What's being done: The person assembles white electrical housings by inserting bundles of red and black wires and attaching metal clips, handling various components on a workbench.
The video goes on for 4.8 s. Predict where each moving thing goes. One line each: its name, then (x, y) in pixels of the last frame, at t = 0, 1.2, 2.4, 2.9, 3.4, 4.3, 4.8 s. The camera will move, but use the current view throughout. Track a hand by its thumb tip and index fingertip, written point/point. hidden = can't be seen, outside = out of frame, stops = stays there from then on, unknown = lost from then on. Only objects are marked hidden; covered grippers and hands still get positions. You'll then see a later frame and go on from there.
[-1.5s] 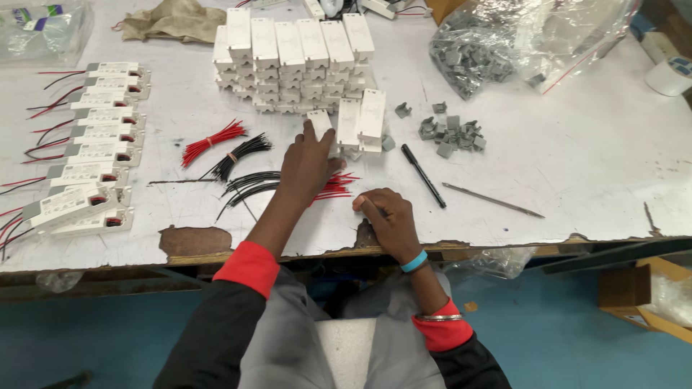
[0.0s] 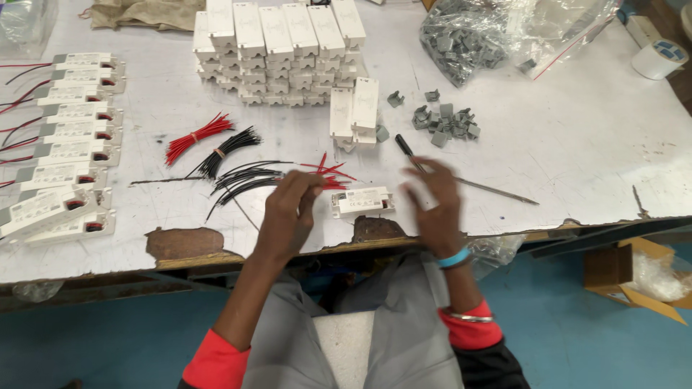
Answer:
thin metal screwdriver: (492, 190) (370, 153) (371, 164) (371, 162) (371, 155) (377, 155) (377, 157)
short black wire: (316, 185) (282, 187) (278, 174) (278, 177) (288, 173) stops
short red wire: hidden hidden hidden hidden (310, 158) (310, 193) (320, 197)
left hand: (318, 190)/(322, 183) (318, 200)/(313, 198) (323, 204)/(317, 200) (329, 205)/(322, 203) (307, 161)/(305, 157) (315, 193)/(313, 193) (315, 201)/(308, 200)
right hand: (405, 184)/(409, 168) (413, 116)/(384, 157) (403, 137)/(378, 172) (404, 136)/(378, 172) (406, 127)/(380, 164) stops

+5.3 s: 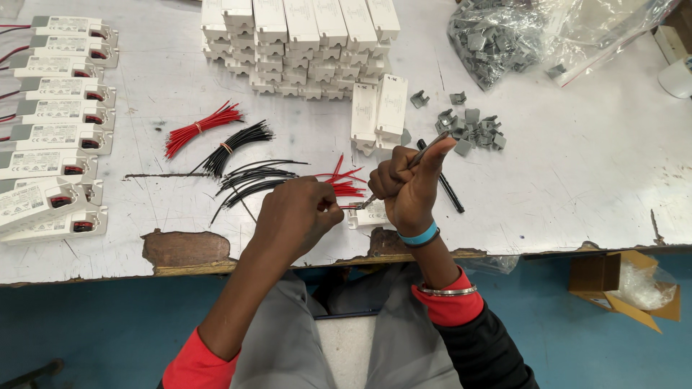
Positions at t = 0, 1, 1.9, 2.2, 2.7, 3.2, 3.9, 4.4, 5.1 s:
white driver housing: (373, 215) (373, 215) (373, 215) (373, 215) (373, 215) (373, 215) (373, 215) (378, 212) (389, 215)
thin metal screwdriver: (407, 170) (407, 169) (403, 165) (397, 165) (402, 165) (404, 165) (503, 194) stops
left hand: (336, 210)/(328, 208) (340, 204)/(326, 207) (341, 205)/(335, 206) (343, 208)/(337, 205) (352, 213)/(338, 207) (351, 209)/(339, 210) (339, 219)/(356, 211) (344, 211)/(342, 205) (334, 229)/(353, 204)

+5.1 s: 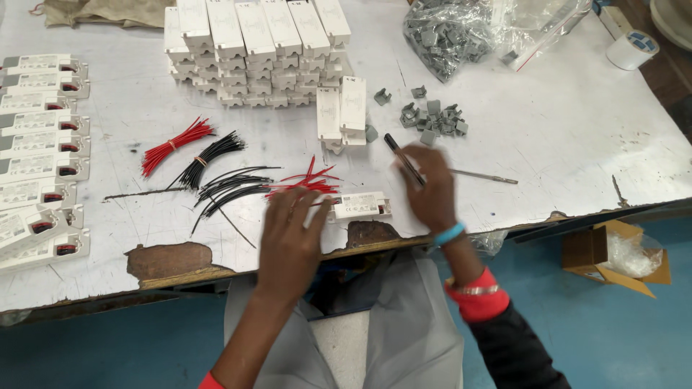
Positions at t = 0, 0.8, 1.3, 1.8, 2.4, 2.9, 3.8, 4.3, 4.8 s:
white driver housing: (360, 205) (359, 202) (358, 203) (356, 205) (349, 207) (347, 208) (347, 208) (346, 213) (191, 201)
small gray clip: (428, 137) (430, 146) (414, 151) (379, 176) (335, 200) (325, 202) (331, 212) (329, 218) (137, 217)
left hand: (310, 225)/(324, 199) (322, 203)/(327, 194) (318, 205)/(327, 191) (313, 211)/(325, 191) (312, 206)/(322, 189) (315, 206)/(319, 190) (336, 218)/(329, 194) (321, 219)/(325, 206) (142, 234)/(144, 203)
right hand: (396, 168)/(397, 154) (428, 158)/(424, 140) (403, 152)/(413, 149) (390, 189)/(378, 162) (334, 211)/(330, 191) (338, 219)/(332, 203) (331, 222)/(337, 193) (330, 226)/(335, 202) (393, 186)/(357, 207)

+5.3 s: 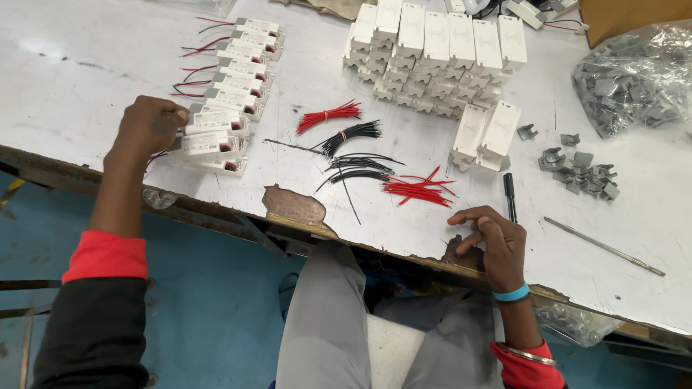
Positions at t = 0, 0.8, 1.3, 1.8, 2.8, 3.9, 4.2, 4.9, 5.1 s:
white driver housing: (500, 129) (500, 129) (500, 129) (500, 129) (500, 129) (460, 220) (470, 220) stops
left hand: (186, 113)/(184, 112) (202, 175)/(230, 114) (263, 189)/(274, 124) (509, 256)/(481, 235) (505, 259)/(499, 233) (433, 188)/(416, 202) (421, 175)/(419, 168) (424, 167)/(426, 165) (426, 171)/(426, 170)
right hand: (487, 219)/(460, 223) (460, 221)/(452, 221) (451, 223)/(448, 224) (447, 238)/(461, 240) (454, 223)/(465, 226) (459, 234)/(473, 209) (481, 231)/(483, 216) stops

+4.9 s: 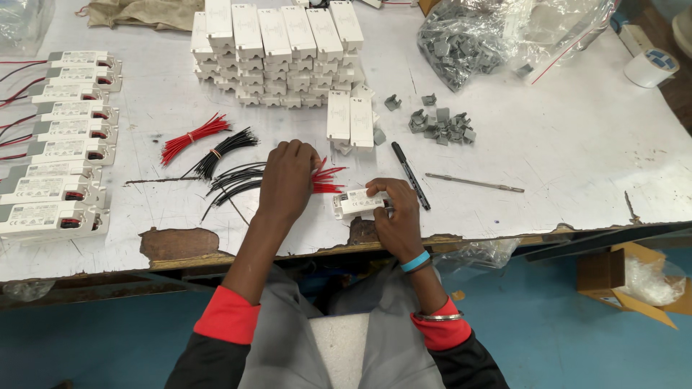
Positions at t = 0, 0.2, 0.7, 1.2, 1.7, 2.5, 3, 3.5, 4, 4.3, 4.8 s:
thin metal screwdriver: (475, 182) (475, 182) (475, 182) (478, 185) (434, 129) (373, 151) (373, 158) (431, 155) (419, 158) (415, 161) (381, 163)
short red wire: hidden (325, 172) (310, 185) (315, 197) (316, 194) (316, 194) (325, 194) (302, 195) stops
short black wire: hidden hidden hidden hidden hidden hidden hidden hidden hidden (272, 164) (331, 203)
left hand: (313, 165)/(315, 163) (318, 169)/(318, 167) (319, 190)/(322, 185) (328, 202)/(325, 197) (330, 202)/(327, 195) (332, 203)/(328, 197) (337, 204)/(335, 199) (309, 197)/(309, 185) (264, 172)/(263, 176) (264, 164)/(267, 162) (331, 204)/(326, 202)
right hand: (382, 209)/(373, 195) (381, 210)/(374, 195) (394, 191)/(390, 177) (462, 183)/(461, 179) (493, 103)/(446, 142) (421, 114)/(392, 160) (417, 127)/(390, 169) (502, 136)/(446, 170) (487, 138)/(434, 174) (481, 139)/(428, 175) (432, 131)/(397, 169)

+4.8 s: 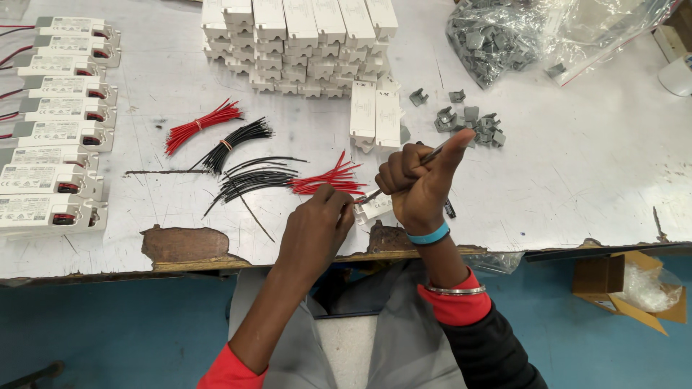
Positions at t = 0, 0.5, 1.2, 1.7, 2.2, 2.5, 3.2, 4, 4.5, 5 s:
white driver housing: (381, 206) (381, 206) (381, 206) (373, 207) (379, 209) (375, 208) (368, 210) (366, 212) stops
thin metal screwdriver: (413, 170) (412, 170) (410, 171) (496, 191) (489, 193) stops
short red wire: (355, 202) hidden hidden hidden hidden hidden (338, 194) (327, 206) (320, 214) hidden
small gray clip: (404, 133) (404, 133) (404, 133) (404, 133) (409, 136) (424, 141) (359, 202) (351, 203) (346, 219) (343, 221)
left hand: (351, 208)/(345, 204) (354, 205)/(345, 206) (348, 211)/(350, 205) (330, 205)/(336, 193) (325, 207)/(341, 189) (328, 207)/(341, 192) (328, 205)/(335, 194) (329, 203)/(333, 193) (346, 226)/(335, 194) (344, 221)/(333, 203)
right hand: (476, 140)/(428, 175) (475, 143)/(427, 176) (474, 148)/(425, 178) (465, 174)/(467, 175) (401, 145)/(406, 128) (406, 146)/(413, 129) (353, 206)/(356, 190) (349, 219)/(347, 198) (339, 227)/(345, 192) (339, 227)/(348, 200)

